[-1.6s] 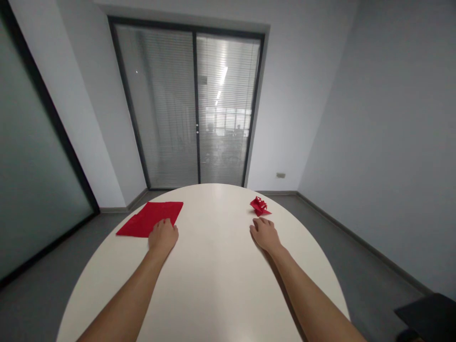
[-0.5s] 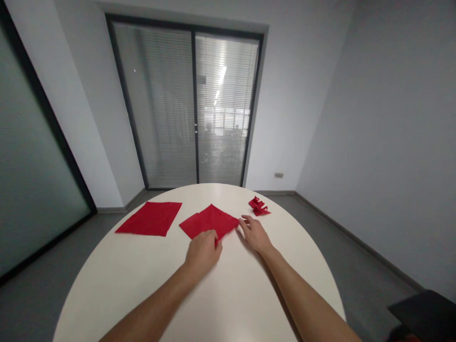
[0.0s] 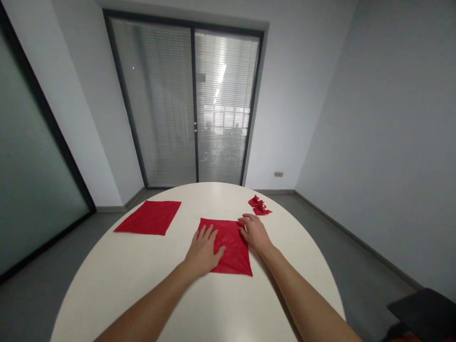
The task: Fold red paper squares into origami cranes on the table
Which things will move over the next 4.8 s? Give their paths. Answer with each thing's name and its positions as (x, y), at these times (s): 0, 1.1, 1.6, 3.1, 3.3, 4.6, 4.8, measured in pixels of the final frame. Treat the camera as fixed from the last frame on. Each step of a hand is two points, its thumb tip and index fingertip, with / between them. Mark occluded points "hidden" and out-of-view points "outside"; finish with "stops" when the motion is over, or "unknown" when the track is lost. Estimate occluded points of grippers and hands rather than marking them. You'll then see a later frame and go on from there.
red paper square: (224, 246) (221, 248) (216, 246) (220, 241) (220, 242) (218, 234) (219, 233)
left hand: (223, 246)/(219, 230) (213, 237)/(210, 224) (204, 232)/(200, 221) (218, 242)/(219, 230) (215, 241)/(215, 228) (215, 258)/(214, 235) (214, 257)/(213, 238)
right hand: (241, 226)/(238, 220) (223, 234)/(226, 222) (213, 241)/(217, 226) (219, 243)/(222, 225) (224, 239)/(228, 223) (230, 264)/(224, 234) (235, 258)/(228, 237)

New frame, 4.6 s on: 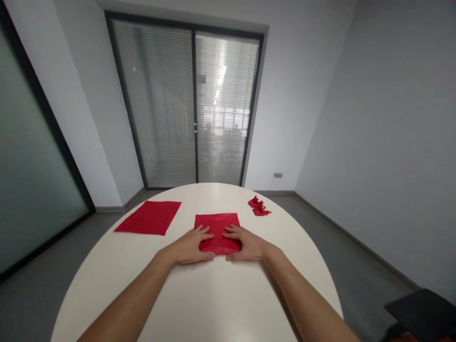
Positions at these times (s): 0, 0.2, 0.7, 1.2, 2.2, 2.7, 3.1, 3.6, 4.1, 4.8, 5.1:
left hand: (214, 257)/(213, 235) (213, 256)/(213, 238) (206, 244)/(208, 242) (206, 230)/(200, 240) (203, 227)/(200, 237) (201, 227)/(196, 236) (197, 227)/(196, 219) (197, 229)/(194, 221) (213, 236)/(215, 224) (211, 240)/(218, 229) (209, 238)/(207, 226)
right hand: (228, 262)/(223, 234) (234, 257)/(228, 237) (238, 240)/(240, 250) (239, 229)/(246, 242) (238, 236)/(237, 239) (238, 231)/(238, 236) (238, 226)/(239, 216) (238, 228)/(240, 214) (238, 230)/(238, 218) (214, 244)/(213, 228) (222, 239)/(224, 225)

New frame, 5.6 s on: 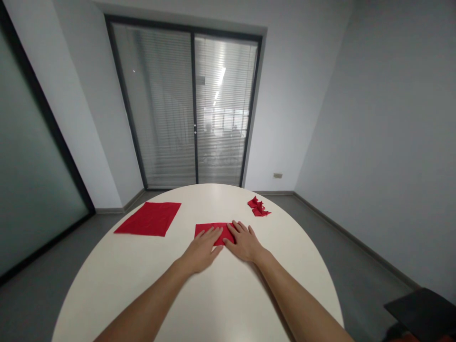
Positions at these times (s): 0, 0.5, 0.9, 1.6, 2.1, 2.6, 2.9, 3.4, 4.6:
red paper square: (220, 233) (220, 236) (220, 239) (221, 244) (219, 233) (215, 228) (217, 229) (224, 224) (222, 230)
left hand: (220, 244)/(222, 229) (209, 238)/(209, 227) (212, 237)/(215, 230) (223, 257)/(221, 233) (218, 244)/(217, 232) (211, 237)/(214, 240) (207, 240)/(211, 239) (214, 232)/(214, 235) (215, 240)/(220, 236)
right hand: (224, 240)/(228, 225) (225, 246)/(227, 228) (226, 245)/(226, 233) (231, 237)/(225, 233) (226, 244)/(222, 238) (229, 247)/(225, 236) (235, 238)/(229, 234) (230, 232)/(228, 229) (230, 234)/(227, 226)

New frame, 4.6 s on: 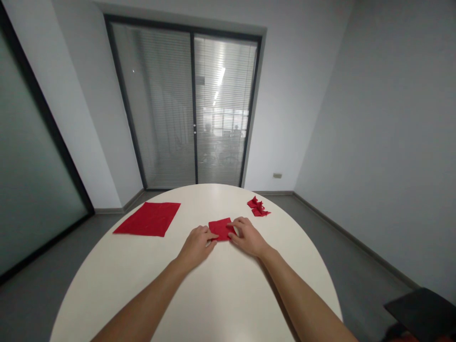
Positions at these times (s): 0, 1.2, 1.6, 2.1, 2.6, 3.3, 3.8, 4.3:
red paper square: (222, 230) (219, 236) (219, 241) (219, 238) stops
right hand: (230, 234)/(227, 226) (222, 245)/(217, 229) (220, 244)/(218, 229) (224, 241)/(220, 228) (226, 242)/(221, 229) (227, 249)/(221, 235) (226, 241)/(222, 238) (227, 234)/(227, 241)

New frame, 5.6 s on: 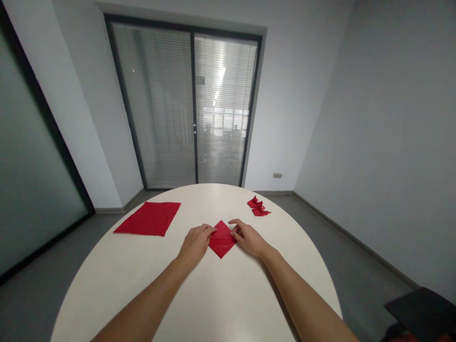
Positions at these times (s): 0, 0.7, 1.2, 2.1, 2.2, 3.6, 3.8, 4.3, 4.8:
red paper square: (222, 239) (219, 241) (219, 242) (228, 235) (230, 232) (224, 234) (224, 234) (225, 237) (228, 236)
left hand: (208, 236)/(217, 231) (207, 238)/(217, 235) (212, 237)/(218, 236) (205, 228)/(209, 227) (204, 226)/(208, 225) (215, 248)/(221, 233) (217, 252)/(223, 234) (222, 250)/(221, 235) (228, 251)/(227, 235)
right hand: (232, 233)/(228, 225) (224, 240)/(214, 233) (221, 245)/(218, 228) (234, 228)/(228, 221) (236, 224)/(230, 221) (226, 239)/(225, 226) (230, 238)/(227, 221) (229, 236)/(230, 223) (233, 234)/(234, 221)

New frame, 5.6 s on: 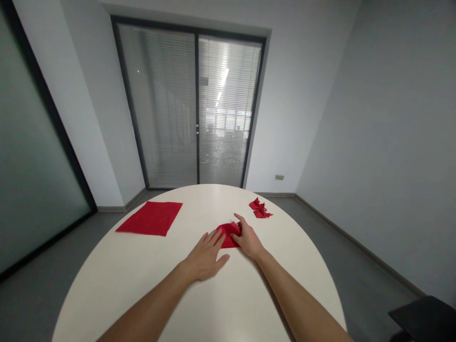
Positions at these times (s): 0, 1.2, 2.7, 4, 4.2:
red paper square: (228, 235) (223, 237) (219, 237) stops
left hand: (229, 255)/(226, 236) (219, 243)/(223, 232) (217, 245)/(221, 231) stops
right hand: (234, 234)/(234, 214) (232, 246)/(220, 247) (220, 245)/(219, 230) stops

